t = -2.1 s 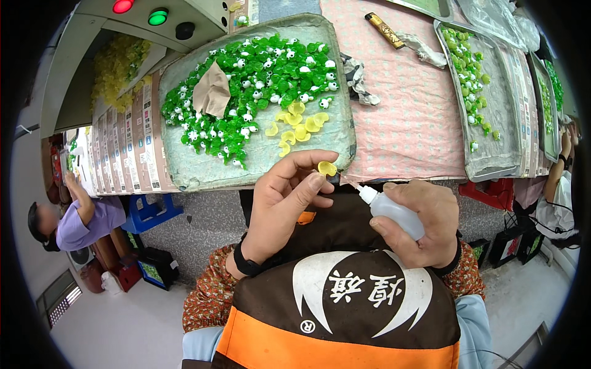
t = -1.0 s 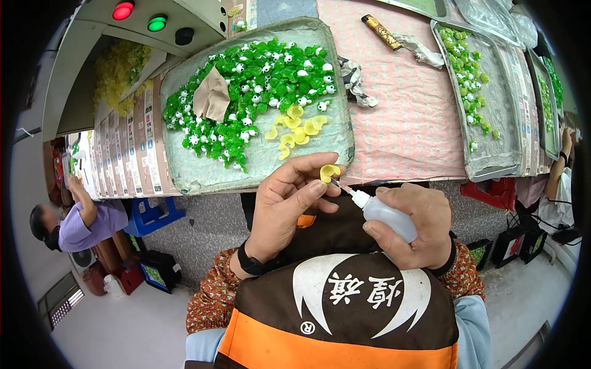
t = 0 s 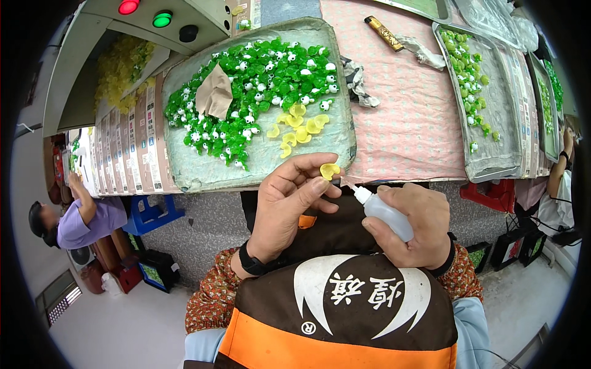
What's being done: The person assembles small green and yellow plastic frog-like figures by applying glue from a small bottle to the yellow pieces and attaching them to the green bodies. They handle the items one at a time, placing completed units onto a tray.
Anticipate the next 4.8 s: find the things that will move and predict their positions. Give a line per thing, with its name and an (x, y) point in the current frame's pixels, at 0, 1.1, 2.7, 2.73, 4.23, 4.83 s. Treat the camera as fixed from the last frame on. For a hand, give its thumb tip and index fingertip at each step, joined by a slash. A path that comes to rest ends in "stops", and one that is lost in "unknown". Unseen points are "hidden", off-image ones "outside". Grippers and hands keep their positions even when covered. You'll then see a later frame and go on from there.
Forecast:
small white glue bottle: (387, 216) (388, 217) (421, 95) (421, 94) (417, 96) (372, 221)
yellow cup-shaped plastic piece: (330, 171) (330, 173) (315, 177) (314, 177) (317, 201) (321, 201)
left hand: (322, 180)/(328, 156) (326, 184)/(329, 157) (302, 186)/(318, 162) (301, 185)/(318, 162) (306, 205)/(323, 189) (310, 207)/(324, 187)
right hand: (367, 224)/(382, 191) (368, 226)/(381, 195) (414, 98)/(422, 79) (415, 100)/(424, 79) (424, 105)/(432, 89) (377, 233)/(377, 199)

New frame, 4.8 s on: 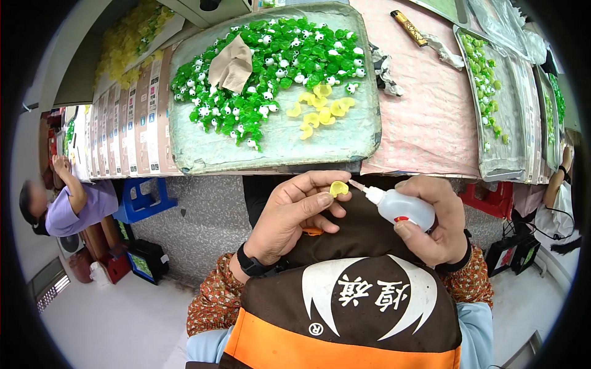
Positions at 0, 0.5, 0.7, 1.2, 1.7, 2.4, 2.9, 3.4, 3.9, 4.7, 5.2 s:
small white glue bottle: (404, 208) (395, 223) (393, 221) (396, 218) (391, 218) (453, 90) stops
yellow cup-shaped plastic piece: (339, 189) (340, 192) (340, 191) (337, 189) (338, 189) (328, 181) (320, 178) (300, 169) (290, 155) (303, 153) (314, 157)
green figure with white head: (352, 88) (352, 88) (352, 88) (352, 88) (352, 88) (352, 88) (352, 88) (352, 88) (352, 88) (339, 98) (342, 111)
left hand: (329, 194)/(342, 175) (331, 196)/(343, 177) (331, 196)/(344, 177) (329, 193)/(339, 178) (332, 194)/(340, 177) (316, 184)/(334, 170) (302, 179)/(331, 167) (283, 173)/(308, 153) (274, 160)/(296, 139) (289, 159)/(308, 137) (303, 168)/(315, 141)
right hand: (401, 225)/(404, 187) (388, 233)/(385, 206) (387, 231)/(385, 206) (389, 226)/(389, 202) (385, 227)/(385, 201) (448, 95)/(454, 79) (485, 126)/(505, 106) (374, 112)/(367, 104) (365, 90)/(357, 82) (354, 101)/(344, 87) (357, 121)/(357, 109)

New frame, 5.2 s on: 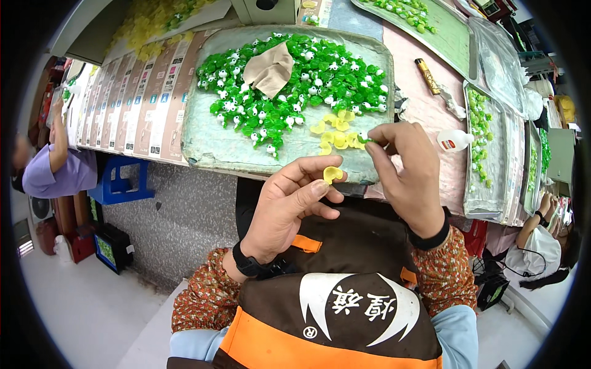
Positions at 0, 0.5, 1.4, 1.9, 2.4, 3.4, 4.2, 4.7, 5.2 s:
yellow cup-shaped plastic piece: (332, 173) (345, 183) (346, 188) (346, 191) (347, 191) stops
green figure with white head: (364, 138) (351, 187) (351, 190) (350, 194) (351, 193) (354, 194) stops
left hand: (323, 182)/(334, 160) (340, 195)/(348, 167) (342, 201)/(345, 176) (341, 206)/(346, 179) (341, 204)/(349, 180) (341, 203)/(347, 179) (343, 203)/(351, 182) (344, 207)/(349, 185) (342, 208)/(349, 186)
right hand: (375, 149)/(379, 139) (357, 197)/(364, 191) (356, 199)/(364, 196) (356, 203)/(364, 198) (357, 202)/(365, 197) (358, 204)/(367, 198) (361, 210)/(370, 204) stops

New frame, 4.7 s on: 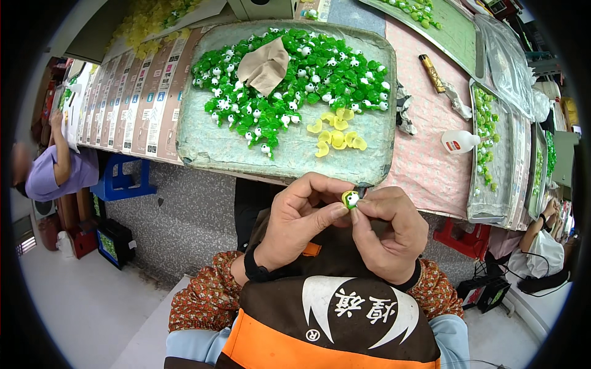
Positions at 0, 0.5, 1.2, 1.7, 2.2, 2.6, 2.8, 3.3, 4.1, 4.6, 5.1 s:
yellow cup-shaped plastic piece: (347, 196) (346, 198) (346, 196) (346, 198) (347, 200) (341, 196) (341, 196) (340, 201) (338, 202) stops
green figure with white head: (353, 201) (351, 201) (349, 200) (349, 200) (348, 204) (345, 199) (344, 198) (344, 202) (342, 199) (341, 203) (339, 203)
left hand: (340, 210)/(346, 187) (339, 211)/(346, 188) (333, 201)/(344, 187) (336, 202)/(345, 190) (334, 204)/(346, 192) (330, 202)/(340, 190) (331, 201)/(341, 190) (330, 200)/(336, 185) (324, 198)/(330, 193) (329, 200)/(329, 189) (328, 204)/(329, 194)
right hand: (356, 211)/(365, 206) (355, 210)/(363, 207) (353, 211)/(360, 206) (356, 214)/(357, 201) (355, 219)/(357, 207) (357, 209)/(362, 200) (358, 206)/(360, 198) (357, 207)/(360, 200) (355, 205)/(354, 196) (350, 215)/(352, 200) (351, 216)/(355, 205)

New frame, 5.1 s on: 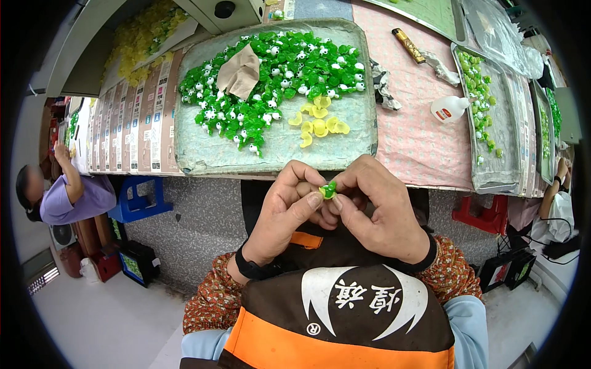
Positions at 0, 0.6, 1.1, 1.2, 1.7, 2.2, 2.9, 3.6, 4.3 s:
yellow cup-shaped plastic piece: (326, 193) (326, 210) (326, 215) (326, 215) (326, 217) (328, 217) (327, 211) (329, 219) (328, 216)
green figure with white head: (329, 189) (330, 206) (330, 211) (330, 211) (330, 214) (332, 213) (332, 206) (332, 215) (332, 211)
left hand: (317, 192)/(319, 183) (318, 206)/(315, 196) (319, 209)/(316, 201) (319, 209)/(316, 201) (320, 211)/(318, 204) (321, 211)/(319, 205) (325, 218)/(317, 203) (325, 225)/(316, 211) (324, 221)/(319, 206)
right hand: (342, 201)/(344, 189) (342, 216)/(349, 209) (341, 219)/(351, 217) (340, 220)/(350, 218) (340, 220)/(351, 220) (340, 218)/(352, 220) (342, 214)/(350, 212) (345, 223)/(354, 221) (345, 220)/(355, 219)

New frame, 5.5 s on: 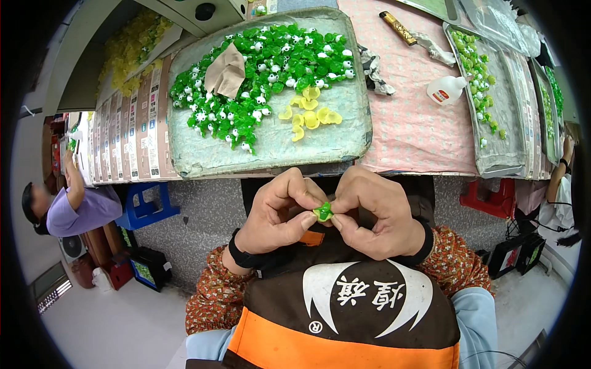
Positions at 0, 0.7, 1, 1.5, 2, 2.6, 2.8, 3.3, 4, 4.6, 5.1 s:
yellow cup-shaped plastic piece: (321, 216) (326, 219) (326, 219) (329, 220) (329, 221) (325, 216) (325, 209) (323, 199) (326, 184) stops
green figure with white head: (324, 211) (330, 215) (330, 214) (331, 215) (332, 215) (329, 210) (328, 204) (324, 193) (329, 191) (331, 191) (335, 185)
left hand: (314, 219)/(310, 208) (320, 222)/(313, 214) (320, 221)/(312, 213) (321, 220)/(310, 212) (321, 220)/(309, 211) (316, 216)/(313, 204) (316, 210)/(318, 194) (308, 191)/(319, 185) (317, 184)/(322, 175) (323, 186)/(325, 180) (322, 189)/(326, 171)
right hand: (339, 215)/(344, 212) (343, 222)/(347, 218) (343, 222)/(349, 219) (343, 221)/(357, 217) unknown

